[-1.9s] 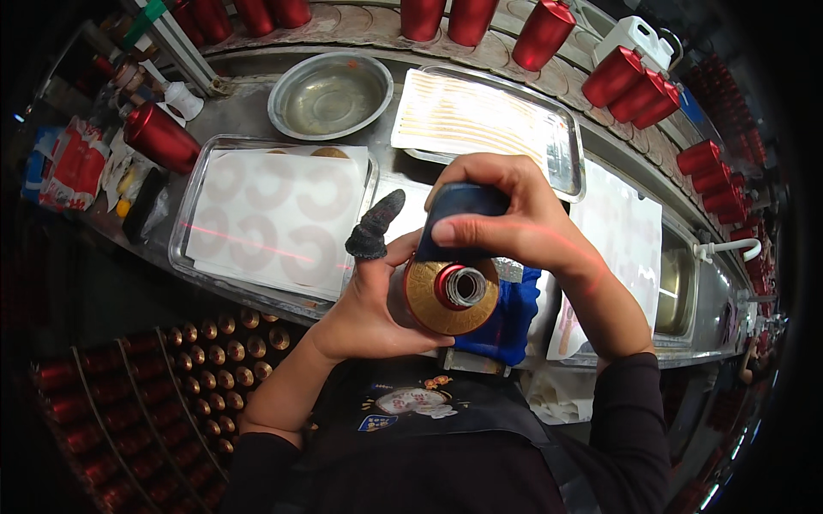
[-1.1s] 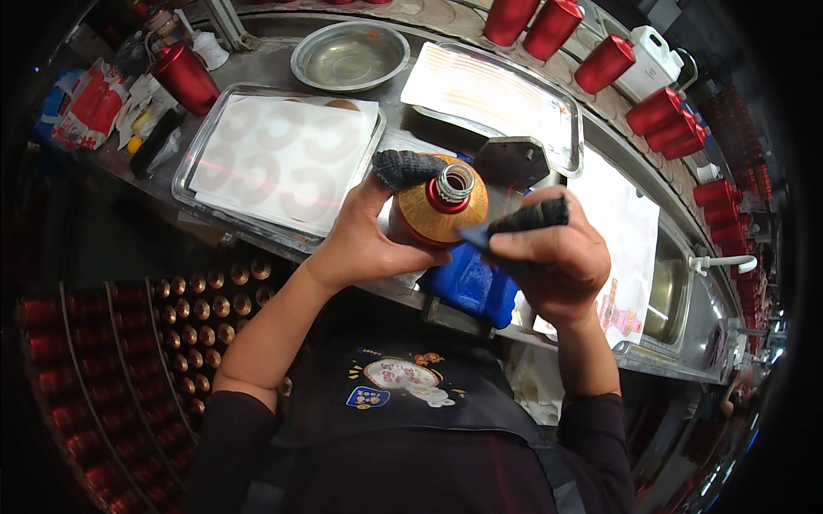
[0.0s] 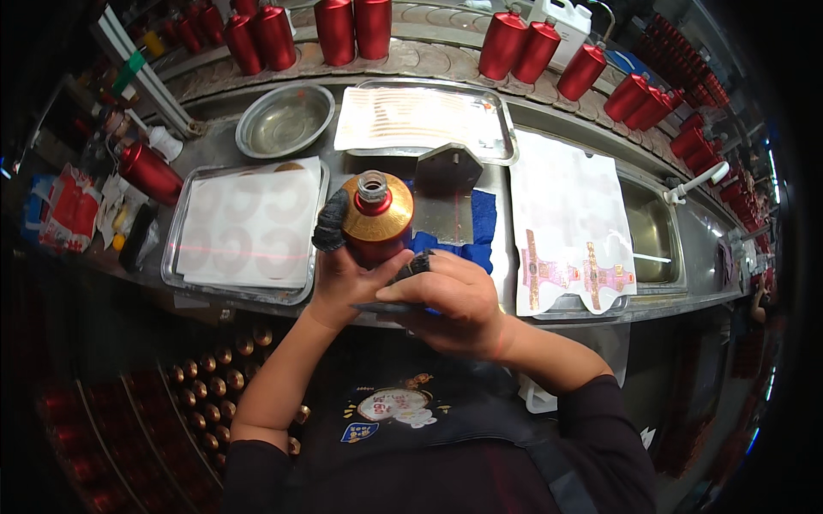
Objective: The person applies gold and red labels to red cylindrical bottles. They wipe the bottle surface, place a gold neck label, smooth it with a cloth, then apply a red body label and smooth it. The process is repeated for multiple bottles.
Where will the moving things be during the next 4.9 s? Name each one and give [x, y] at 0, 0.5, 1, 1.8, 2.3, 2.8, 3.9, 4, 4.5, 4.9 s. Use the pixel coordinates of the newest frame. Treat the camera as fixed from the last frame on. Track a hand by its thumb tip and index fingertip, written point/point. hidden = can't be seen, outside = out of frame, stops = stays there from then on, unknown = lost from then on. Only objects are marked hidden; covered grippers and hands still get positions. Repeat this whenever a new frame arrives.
red bottle with gold shoulder: [377, 221] [459, 255] [454, 253] [454, 251] [454, 251] [454, 251] [453, 210] stops
dark blue scraper card: [392, 307] [518, 329] [506, 319] [527, 304] [539, 278] [604, 239] [521, 331] [522, 336] stops
thin gold label strip: hidden hidden hidden hidden hidden [545, 167] [460, 287] [466, 289] stops
left hand: [404, 253]/[357, 193] [486, 231]/[436, 199] [481, 227]/[427, 197] [340, 139]/[315, 144] [339, 131]/[320, 126] [518, 156]/[505, 136] [438, 293]/[414, 233] [437, 293]/[409, 231] [431, 279]/[407, 223] [438, 283]/[409, 225]
right hand: [407, 296]/[399, 273] [474, 344]/[497, 262] [475, 329]/[490, 255] [506, 286]/[510, 239] [519, 242]/[520, 197] [581, 187]/[559, 181] [493, 289]/[499, 293] [497, 289]/[504, 293] stops

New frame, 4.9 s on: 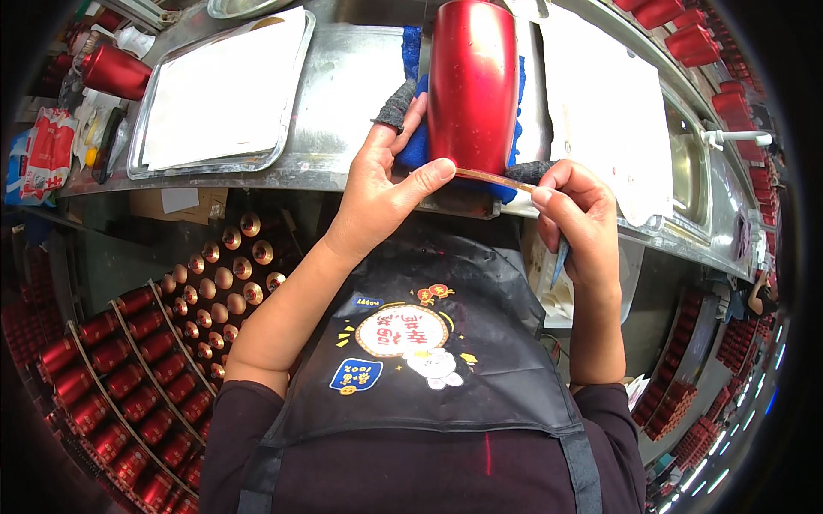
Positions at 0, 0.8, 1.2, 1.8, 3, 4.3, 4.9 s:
red bottle with gold shoulder: [473, 81] [470, 75] [470, 74] [468, 71] [458, 77] [453, 80] [449, 78]
dark blue scraper card: [561, 257] [556, 249] [554, 243] [548, 233] [546, 238] stops
thin gold label strip: [491, 179] [489, 172] [488, 169] [484, 164] [474, 165] [468, 166] [464, 165]
left hand: [451, 164]/[415, 92] [448, 156]/[412, 89] [448, 161]/[421, 100] [429, 197]/[428, 160] [419, 201]/[420, 161] [423, 201]/[422, 165] [409, 196]/[411, 166]
right hand: [536, 186]/[543, 195] [535, 180]/[540, 190] [532, 177]/[538, 186] [527, 170]/[532, 179] [516, 176]/[522, 183] stops

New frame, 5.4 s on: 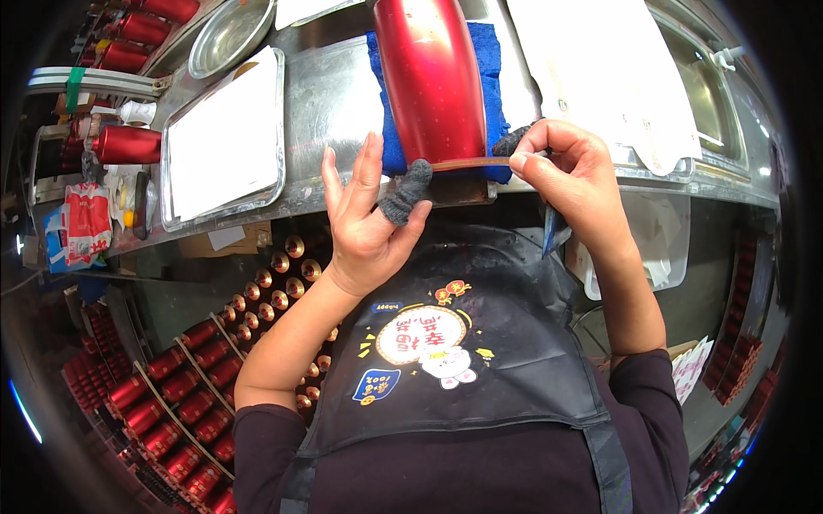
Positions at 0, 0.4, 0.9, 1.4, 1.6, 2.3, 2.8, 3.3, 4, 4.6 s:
dark blue scraper card: [552, 227] [545, 223] [551, 233] [555, 220] [551, 218] [538, 231] [547, 223] [538, 217] [543, 227] [521, 228]
thin gold label strip: [465, 163] [442, 166] [452, 168] [463, 164] [465, 164] [447, 167] [462, 166] [480, 160] [461, 169] [443, 170]
left hand: [417, 204]/[417, 173] [445, 192]/[462, 165] [420, 208]/[399, 157] [418, 205]/[413, 175] [423, 201]/[433, 170] [420, 199]/[394, 152] [421, 202]/[411, 163] [451, 177]/[454, 136] [422, 207]/[418, 175] [439, 182]/[407, 127]
right hand: [514, 159]/[522, 166] [501, 161]/[508, 167] [502, 174]/[512, 177] [511, 161]/[520, 167] [508, 160]/[515, 165] [493, 171]/[501, 174] [507, 162]/[513, 169] [495, 164]/[500, 167] [503, 166]/[510, 173] [478, 170]/[486, 174]

